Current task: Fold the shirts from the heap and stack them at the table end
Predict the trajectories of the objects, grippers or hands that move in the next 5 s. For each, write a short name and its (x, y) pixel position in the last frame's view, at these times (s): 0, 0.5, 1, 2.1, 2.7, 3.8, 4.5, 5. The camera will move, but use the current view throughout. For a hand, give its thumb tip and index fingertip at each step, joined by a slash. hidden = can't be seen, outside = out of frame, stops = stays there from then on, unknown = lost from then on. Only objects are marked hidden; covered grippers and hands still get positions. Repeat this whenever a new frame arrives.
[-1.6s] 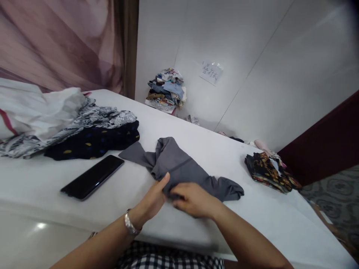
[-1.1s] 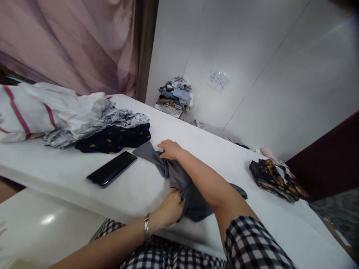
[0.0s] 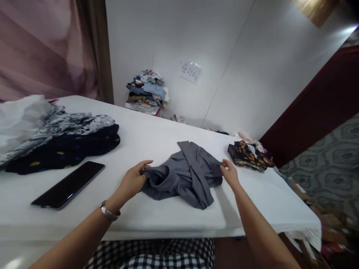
gray long-sleeved shirt: (184, 175) (184, 173) (206, 166) (188, 154) (181, 156) (179, 166) (177, 173) (183, 174)
left hand: (149, 172)/(152, 162) (146, 165)/(147, 158) (172, 181)/(174, 181) (187, 110)/(185, 95) (190, 198)/(194, 182) (172, 202)/(180, 207) (147, 158)/(142, 158) (155, 152)/(152, 151)
right hand: (220, 164)/(221, 162) (205, 176)/(197, 173) (245, 142)/(242, 139) (231, 135)/(233, 127) (225, 180)/(228, 174) (249, 162)/(248, 160) (223, 160)/(222, 160) (231, 164)/(231, 162)

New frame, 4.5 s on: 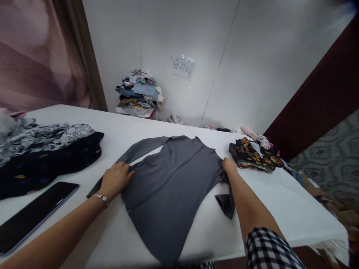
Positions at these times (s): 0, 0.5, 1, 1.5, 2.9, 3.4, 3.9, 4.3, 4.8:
gray long-sleeved shirt: (171, 183) (179, 184) (176, 183) (179, 161) (168, 173) (166, 167) (165, 165) (166, 167) (166, 173)
left hand: (133, 170)/(130, 170) (142, 162)/(140, 161) (146, 162)/(137, 160) unknown
right hand: (224, 162)/(224, 162) (234, 166)/(234, 164) (219, 157)/(221, 158) (224, 155)/(225, 155) unknown

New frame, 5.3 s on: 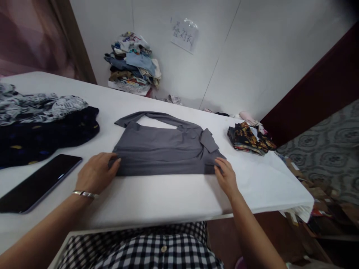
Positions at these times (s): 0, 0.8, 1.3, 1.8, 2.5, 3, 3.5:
left hand: (122, 160)/(119, 158) (135, 176)/(138, 167) (132, 174)/(138, 171) (175, 160)/(178, 158) (133, 134)/(141, 134) (152, 152)/(153, 150) (162, 105)/(161, 113)
right hand: (216, 168)/(213, 160) (213, 152)/(212, 146) (217, 140)/(216, 141) (176, 186)/(177, 174) (211, 153)/(208, 151) (213, 154)/(210, 151) (212, 155)/(210, 147)

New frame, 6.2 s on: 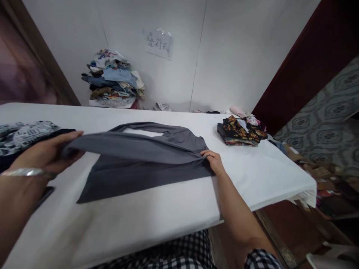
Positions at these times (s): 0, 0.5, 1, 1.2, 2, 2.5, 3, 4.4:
gray long-sleeved shirt: (150, 161) (149, 162) (151, 159) (146, 157) (149, 156) (153, 160) (161, 162) (151, 159)
right hand: (207, 157)/(204, 158) (210, 162)/(204, 164) (208, 170)/(202, 170) (206, 172)/(202, 171) (207, 171)/(205, 174) (201, 162)/(200, 161) (205, 166)/(206, 168) (212, 175)/(202, 169)

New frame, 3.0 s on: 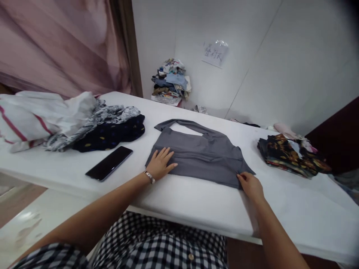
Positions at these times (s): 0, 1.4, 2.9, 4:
gray long-sleeved shirt: (197, 157) (193, 151) (193, 166) (190, 166)
left hand: (176, 164)/(173, 153) (154, 161)/(161, 160) (179, 144)/(173, 137) (179, 144)/(174, 137)
right hand: (239, 175)/(239, 178) (246, 187)/(235, 177) (206, 145)/(204, 142) (209, 85)/(208, 83)

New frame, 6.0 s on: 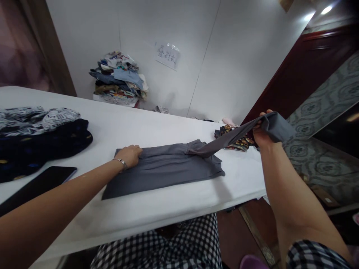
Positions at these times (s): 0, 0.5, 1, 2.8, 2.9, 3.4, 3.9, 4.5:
left hand: (136, 157)/(140, 158) (157, 143)/(156, 141) (137, 138)/(149, 138) (124, 157)/(115, 151) (124, 157)/(115, 151) (128, 159)/(114, 153) unknown
right hand: (269, 118)/(267, 112) (214, 87)/(208, 88) (191, 140)/(188, 137) (200, 143)/(198, 137) (200, 143)/(199, 137) (184, 146)/(183, 139) (181, 154)/(181, 148) (184, 153)/(182, 147)

